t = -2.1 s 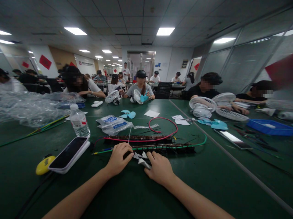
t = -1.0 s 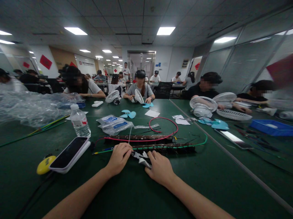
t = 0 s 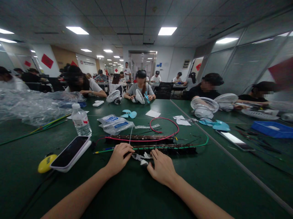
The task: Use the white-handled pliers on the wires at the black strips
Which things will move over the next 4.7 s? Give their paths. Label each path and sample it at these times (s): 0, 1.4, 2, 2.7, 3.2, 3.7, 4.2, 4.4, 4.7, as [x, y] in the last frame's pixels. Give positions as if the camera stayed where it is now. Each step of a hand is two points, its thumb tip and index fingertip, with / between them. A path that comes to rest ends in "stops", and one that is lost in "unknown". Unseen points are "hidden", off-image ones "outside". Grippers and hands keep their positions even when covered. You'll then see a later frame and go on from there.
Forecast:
white-handled pliers: [146, 160] [146, 160] [147, 161] [154, 163] [155, 162] [149, 161] stops
right hand: [150, 161]/[150, 155] [147, 162]/[150, 154] [147, 166]/[149, 155] [157, 159]/[149, 166] [158, 166]/[152, 161] [159, 172]/[150, 167] [158, 175]/[145, 164] [159, 175]/[147, 165] [160, 173]/[147, 163]

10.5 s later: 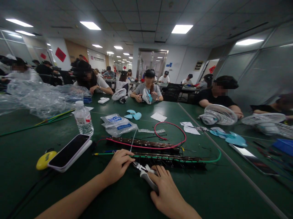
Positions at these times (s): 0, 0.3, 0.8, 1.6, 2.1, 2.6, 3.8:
right hand: [156, 192]/[146, 177] [157, 193]/[146, 176] [155, 192]/[145, 176] [155, 192]/[146, 178] [157, 192]/[145, 176] [156, 190]/[149, 179] [152, 180]/[150, 167]

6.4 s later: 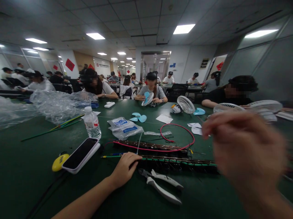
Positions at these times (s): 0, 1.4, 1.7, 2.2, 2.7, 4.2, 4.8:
white-handled pliers: [158, 182] [152, 210] [150, 192] [155, 177] stops
left hand: [136, 162]/[142, 158] [135, 158]/[137, 155] [139, 163]/[141, 159] [138, 161]/[142, 158] [137, 161]/[142, 159] [139, 163]/[141, 163] [140, 162]/[141, 163]
right hand: [195, 161]/[188, 157] [153, 209]/[152, 192] [151, 195]/[150, 181] [163, 182]/[159, 169] [160, 179]/[158, 172] stops

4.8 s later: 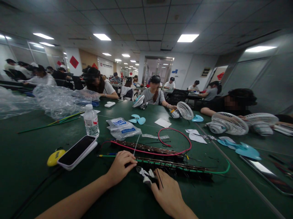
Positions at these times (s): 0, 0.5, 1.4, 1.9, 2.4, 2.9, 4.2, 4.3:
right hand: [155, 181]/[154, 174] [155, 181]/[153, 174] [153, 179]/[153, 174] [151, 180]/[152, 173] [150, 183]/[152, 171] stops

